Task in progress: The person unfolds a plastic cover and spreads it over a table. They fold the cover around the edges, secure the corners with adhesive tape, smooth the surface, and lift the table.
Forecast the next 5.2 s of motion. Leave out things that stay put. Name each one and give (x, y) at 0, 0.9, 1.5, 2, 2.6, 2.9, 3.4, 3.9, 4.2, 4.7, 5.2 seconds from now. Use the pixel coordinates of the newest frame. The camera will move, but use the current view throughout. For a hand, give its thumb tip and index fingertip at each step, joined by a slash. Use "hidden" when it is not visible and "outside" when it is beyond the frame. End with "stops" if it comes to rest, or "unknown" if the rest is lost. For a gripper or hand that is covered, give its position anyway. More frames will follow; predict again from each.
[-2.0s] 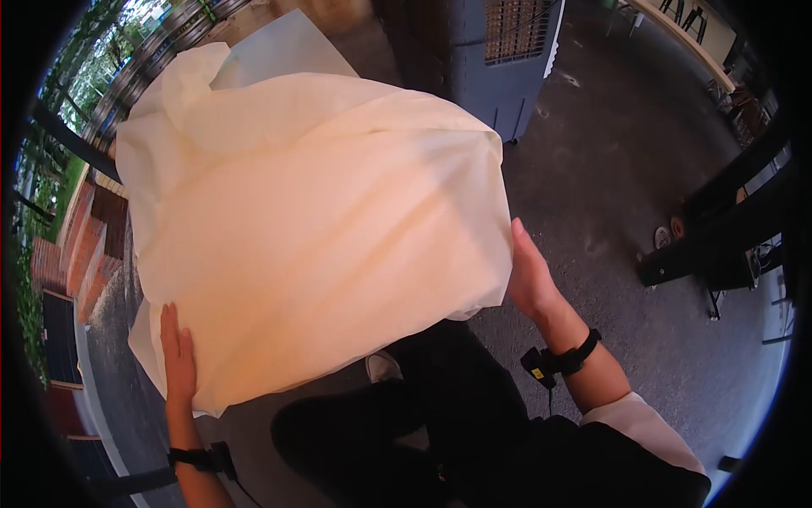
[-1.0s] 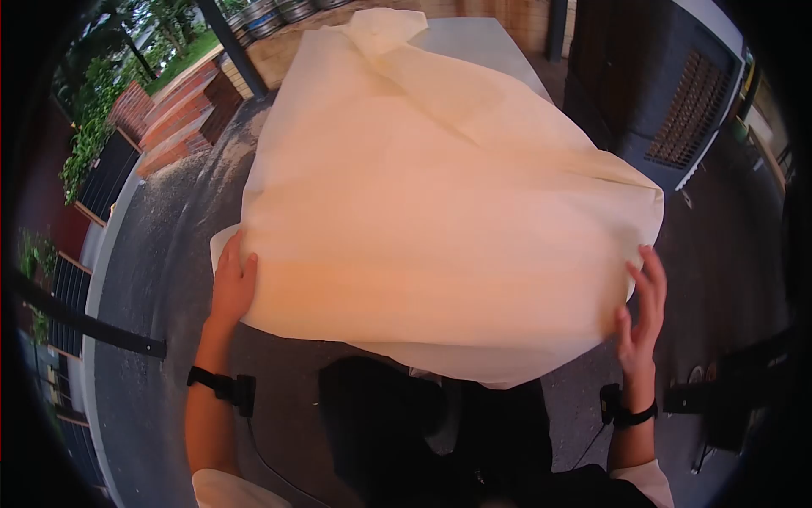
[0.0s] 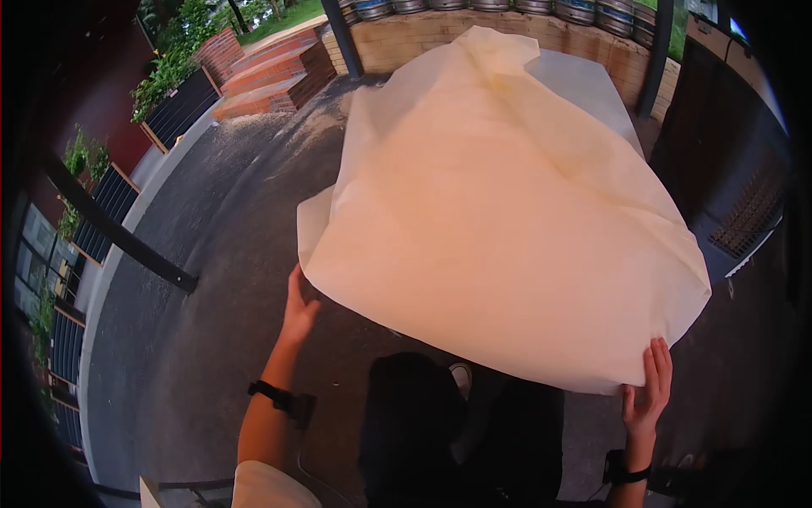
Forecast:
cream plastic table cover: (495, 222) (604, 253) (623, 260) (618, 253) (610, 249) (614, 247) (599, 240) (616, 248) (615, 249) (607, 240) (605, 240)
left hand: (316, 289)/(303, 262) (656, 341)/(668, 336) (660, 359)/(654, 357) (660, 360)/(651, 356) (654, 356)/(644, 350) stops
right hand: (633, 383)/(650, 349) (657, 372)/(642, 362) (630, 403)/(641, 380) (627, 395)/(611, 377) (604, 391)/(596, 376) (613, 377)/(603, 357) (600, 377)/(598, 354) (627, 402)/(621, 379) (607, 403)/(619, 395) (606, 379)/(605, 358) (608, 379)/(608, 349)

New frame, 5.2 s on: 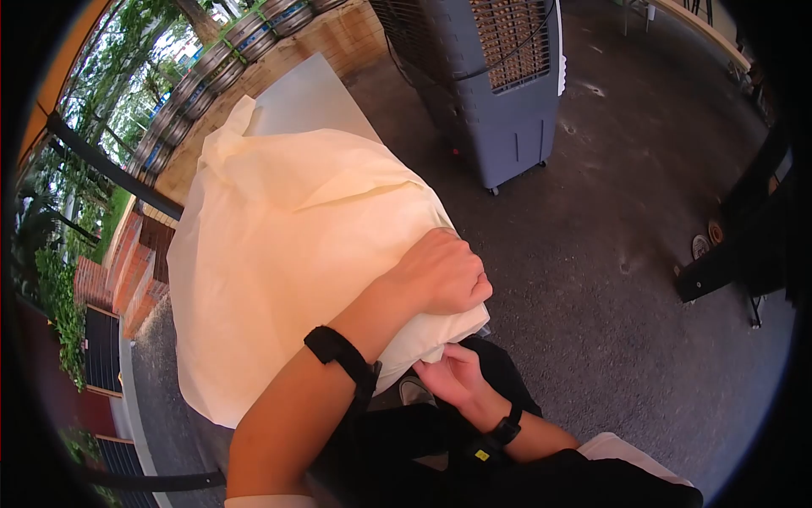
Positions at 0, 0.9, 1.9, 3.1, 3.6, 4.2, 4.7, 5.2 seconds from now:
cream plastic table cover: (304, 254) (278, 273) (270, 302) (263, 291) (263, 281) (266, 288) (271, 284) (254, 302)
left hand: (473, 283)/(452, 283) (477, 280)/(453, 285) (235, 447)/(215, 439) (216, 380)/(200, 362) (212, 370)/(197, 350) (211, 361)/(197, 340) stops
right hand: (442, 340)/(423, 312) (443, 366)/(414, 308) (455, 337)/(431, 304) (342, 446)/(341, 443) (305, 436)/(305, 431) (256, 432)/(267, 400) (281, 418)/(277, 405) (245, 428)/(247, 427)

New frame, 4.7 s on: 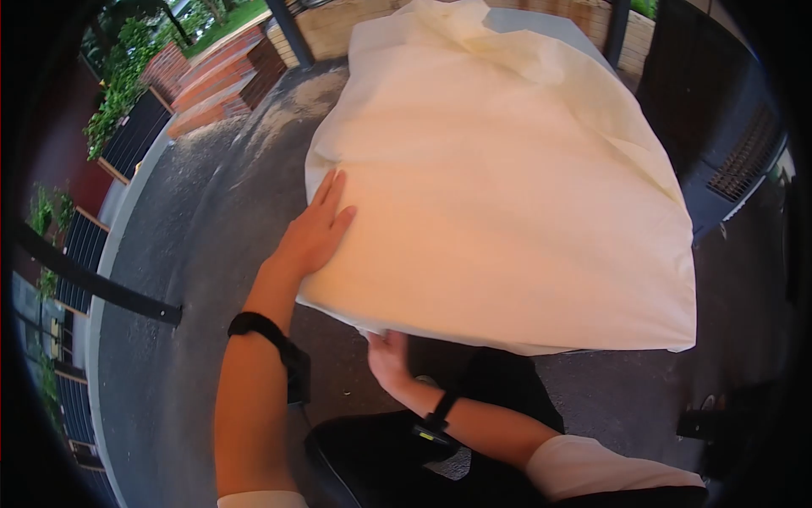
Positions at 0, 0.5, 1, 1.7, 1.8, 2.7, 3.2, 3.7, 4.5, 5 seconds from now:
cream plastic table cover: (501, 184) (495, 191) (487, 190) (499, 195) (499, 194) (484, 201) (508, 185) (571, 208) (602, 212) (662, 228)
left hand: (348, 210)/(339, 175) (351, 209)/(340, 175) (357, 201)/(336, 173) (348, 194)/(337, 169) (344, 191)/(332, 166) (287, 303)/(284, 307) (288, 289)/(292, 296) (265, 291)/(255, 276) (687, 316)/(698, 298) (703, 318)/(702, 320)
right hand: (366, 328)/(370, 310) (338, 329)/(335, 326) (316, 325)/(310, 331) (342, 315)/(340, 333) (341, 317)/(340, 333) (433, 430)/(423, 417) (450, 422)/(442, 415) (692, 351)/(706, 326) (681, 335)/(662, 317) (674, 354)/(681, 325)

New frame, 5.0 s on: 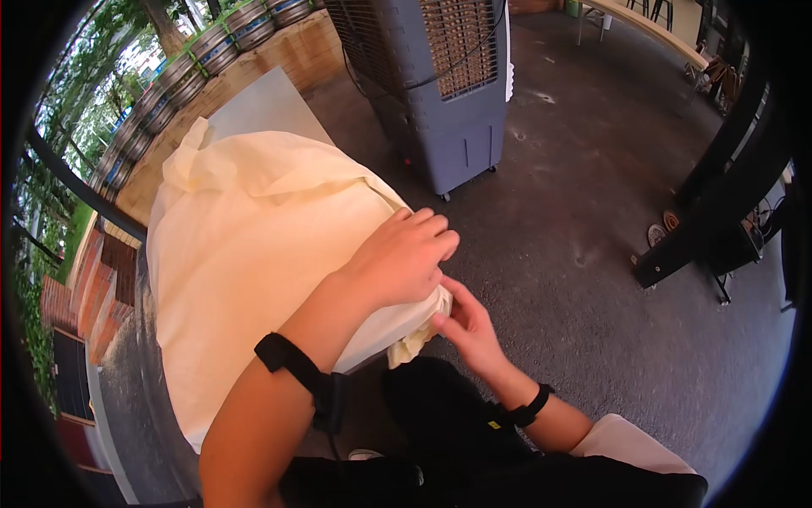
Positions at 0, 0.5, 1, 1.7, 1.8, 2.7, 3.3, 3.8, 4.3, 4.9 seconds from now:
cream plastic table cover: (279, 254) (293, 244) (286, 244) (277, 247) (270, 249) (269, 259) (274, 255) (274, 254) (265, 263) (237, 265)
left hand: (434, 259)/(435, 261) (429, 271)/(418, 273) (427, 272)/(416, 274) (432, 272)/(420, 276) (433, 273)/(421, 276) (434, 272)/(422, 276) (431, 271)/(420, 275) (431, 269)/(418, 275) (432, 270)/(417, 275) (305, 204)/(299, 203)
right hand: (435, 314)/(434, 277) (437, 326)/(398, 318) (401, 330)/(385, 308) (412, 337)/(395, 313) (401, 332)/(392, 306) (400, 305)/(369, 292) (413, 345)/(375, 296) (417, 342)/(381, 296) (408, 333)/(374, 288) (409, 331)/(373, 284)

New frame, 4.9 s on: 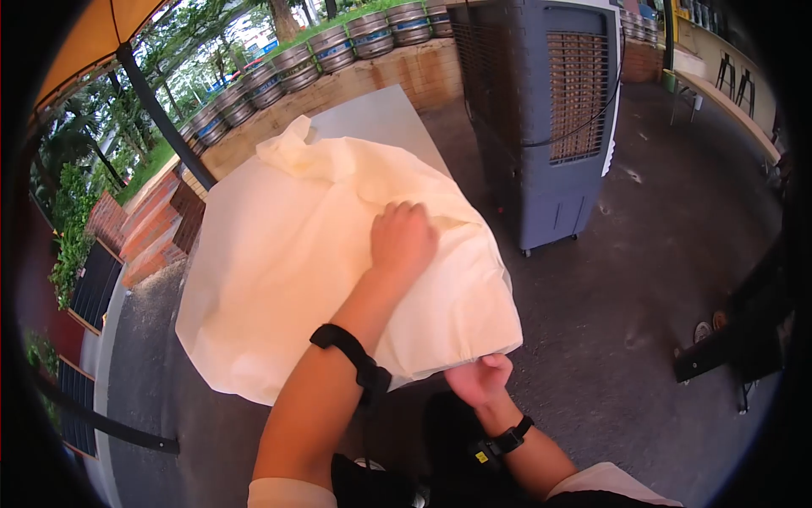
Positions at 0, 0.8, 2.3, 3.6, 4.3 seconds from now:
cream plastic table cover: (349, 260) (371, 269) (376, 292) (302, 295) (279, 317)
small clear piece of tape: hidden (388, 268) (484, 363) (487, 355) (487, 355)
left hand: (426, 227)/(420, 224) (396, 267)/(402, 261) (477, 362)/(483, 360) (233, 376)/(223, 353) (237, 396)/(217, 381)
right hand: (486, 361)/(466, 313) (487, 358)/(465, 314) (480, 375)/(477, 373) (421, 430)/(404, 423) (316, 457)/(302, 454)

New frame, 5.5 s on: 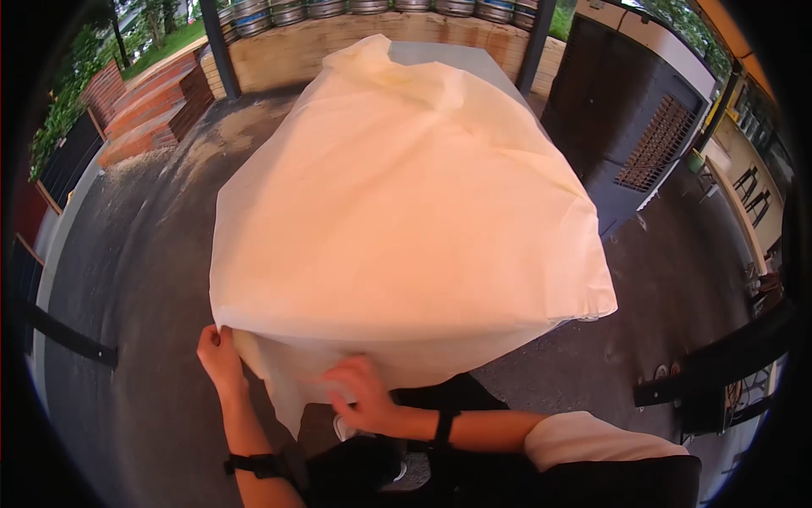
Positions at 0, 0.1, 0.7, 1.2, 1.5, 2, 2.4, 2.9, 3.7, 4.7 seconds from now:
cream plastic table cover: (406, 216) (398, 216) (372, 203) (389, 201) (413, 200) (432, 208) (430, 203) (408, 201) (401, 207) (396, 209)
left hand: (223, 326)/(227, 329) (226, 320)/(229, 320) (232, 304)/(234, 304) (194, 281)/(183, 269) (284, 247)/(262, 219) (287, 232)/(264, 205) stops
right hand: (329, 394)/(329, 371) (358, 391)/(381, 360) (248, 331)/(266, 302) (273, 323)/(278, 310) (278, 315)/(276, 309) (331, 294)/(319, 285) (341, 274)/(315, 264) (323, 271)/(287, 276) (350, 256)/(316, 252) (323, 289)/(303, 276)

